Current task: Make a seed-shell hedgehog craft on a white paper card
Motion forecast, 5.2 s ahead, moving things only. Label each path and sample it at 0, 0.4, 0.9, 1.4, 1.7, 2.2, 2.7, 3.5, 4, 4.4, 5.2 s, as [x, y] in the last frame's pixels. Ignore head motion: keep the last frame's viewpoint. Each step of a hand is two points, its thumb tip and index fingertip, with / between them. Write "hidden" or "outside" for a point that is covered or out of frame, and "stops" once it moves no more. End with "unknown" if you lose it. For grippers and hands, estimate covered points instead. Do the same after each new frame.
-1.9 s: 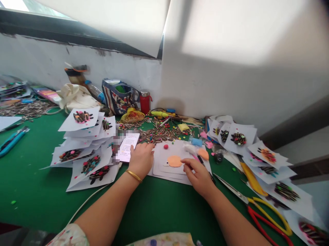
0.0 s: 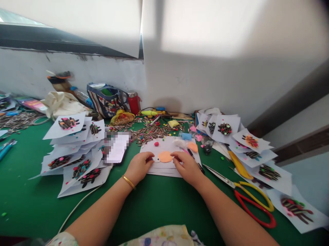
left hand: [152, 161]/[154, 158] [153, 161]/[154, 161] [153, 161]/[156, 160] [151, 163]/[153, 163] [152, 164]/[155, 162] [152, 165]/[156, 162] [155, 162]/[155, 161] [147, 164]/[143, 151] [149, 146]/[143, 136] [154, 152]/[155, 148] [158, 158]/[158, 159]
right hand: [175, 160]/[170, 155] [174, 160]/[170, 156] [174, 161]/[169, 157] [174, 161]/[169, 158] [173, 162]/[168, 158] [170, 167]/[165, 165] [168, 170]/[164, 169] [168, 171]/[164, 169] [168, 170]/[164, 169] stops

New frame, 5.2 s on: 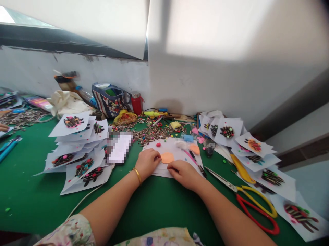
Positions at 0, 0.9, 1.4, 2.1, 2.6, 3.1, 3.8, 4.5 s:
white clay in plastic wrap: [181, 145] [181, 145] [181, 145] [181, 145] [181, 145] [181, 145] [181, 144] [170, 153]
left hand: [160, 159]/[160, 159] [158, 151]/[158, 156] [158, 151]/[158, 156] [157, 150]/[158, 154] [157, 151]/[158, 154] [161, 147]/[163, 151] [156, 146]/[159, 146] [160, 151]/[163, 152]
right hand: [171, 170]/[168, 171] [171, 170]/[170, 172] [170, 170]/[168, 171] [170, 170]/[169, 172] [170, 170]/[169, 172] [171, 169]/[168, 171] [183, 145]/[182, 137] [169, 157]/[169, 150]

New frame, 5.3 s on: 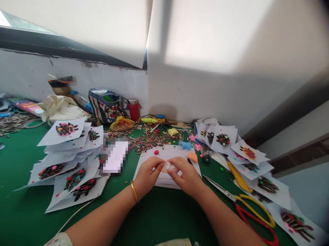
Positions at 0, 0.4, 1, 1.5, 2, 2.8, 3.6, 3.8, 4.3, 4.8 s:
white clay in plastic wrap: [170, 167] [172, 169] [172, 171] [170, 165] [170, 167] [173, 159] [176, 150] stops
left hand: [163, 164]/[165, 164] [163, 166]/[165, 165] [168, 171]/[170, 168] [163, 164]/[165, 160] [164, 166]/[166, 165] [162, 162]/[163, 155] [163, 164]/[163, 168] [157, 159]/[159, 161] [158, 164]/[164, 159] [159, 167]/[166, 159]
right hand: [169, 172]/[167, 163] [170, 170]/[169, 166] [171, 171]/[172, 169] [168, 171]/[167, 163] [170, 171]/[166, 163] [175, 164]/[174, 154] [183, 157]/[178, 147] [185, 156]/[180, 148] [180, 162]/[173, 159] [174, 167]/[167, 162]

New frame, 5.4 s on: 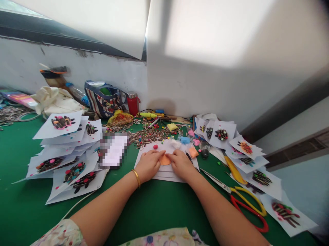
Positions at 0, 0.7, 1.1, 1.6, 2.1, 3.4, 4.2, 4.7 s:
black clay in plastic wrap: [204, 152] [204, 152] [204, 152] [205, 151] [173, 161] [171, 164] [173, 164] [176, 163]
left hand: [159, 160]/[166, 152] [157, 156]/[162, 149] [157, 156]/[161, 149] [156, 156]/[160, 149] [164, 159]/[167, 155] [166, 158]/[162, 158] [168, 163]/[170, 160] [168, 167]/[173, 160]
right hand: [173, 161]/[166, 155] [167, 163]/[169, 151] [164, 163]/[166, 151] [202, 152]/[210, 152] [173, 164]/[169, 158] [169, 168]/[166, 153] [170, 165]/[169, 162] [172, 162]/[171, 162]

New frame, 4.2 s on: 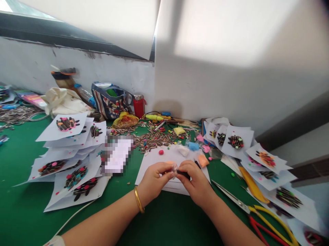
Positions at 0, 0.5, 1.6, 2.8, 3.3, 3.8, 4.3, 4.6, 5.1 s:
black clay in plastic wrap: [182, 174] [185, 174] [180, 173] [181, 177] [183, 174] [188, 164] [213, 156] [215, 157] [219, 160]
left hand: [176, 174]/[178, 170] [177, 177]/[182, 170] [177, 178]/[179, 173] [176, 176]/[178, 174] [168, 167]/[170, 167] [170, 164]/[168, 161] [167, 160]/[168, 156] [169, 161]/[168, 158] [167, 159]/[168, 156]
right hand: [179, 176]/[178, 172] [181, 172]/[180, 172] [179, 174]/[175, 165] [179, 174]/[174, 165] [181, 170]/[177, 163] [191, 162]/[186, 156] [218, 158]/[216, 153] [199, 158]/[196, 153] [186, 175]/[174, 163]

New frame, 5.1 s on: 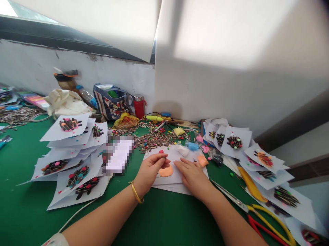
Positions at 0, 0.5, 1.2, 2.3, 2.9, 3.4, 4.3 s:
small pinch of black clay: [167, 165] [168, 173] [178, 167] [176, 170] hidden hidden hidden
left hand: [167, 158]/[168, 156] [172, 165]/[172, 169] [164, 162]/[168, 157] [166, 164]/[169, 159] stops
right hand: [186, 175]/[174, 164] [176, 175]/[171, 164] [179, 167]/[176, 165] [181, 176]/[174, 169] [180, 173]/[174, 163] stops

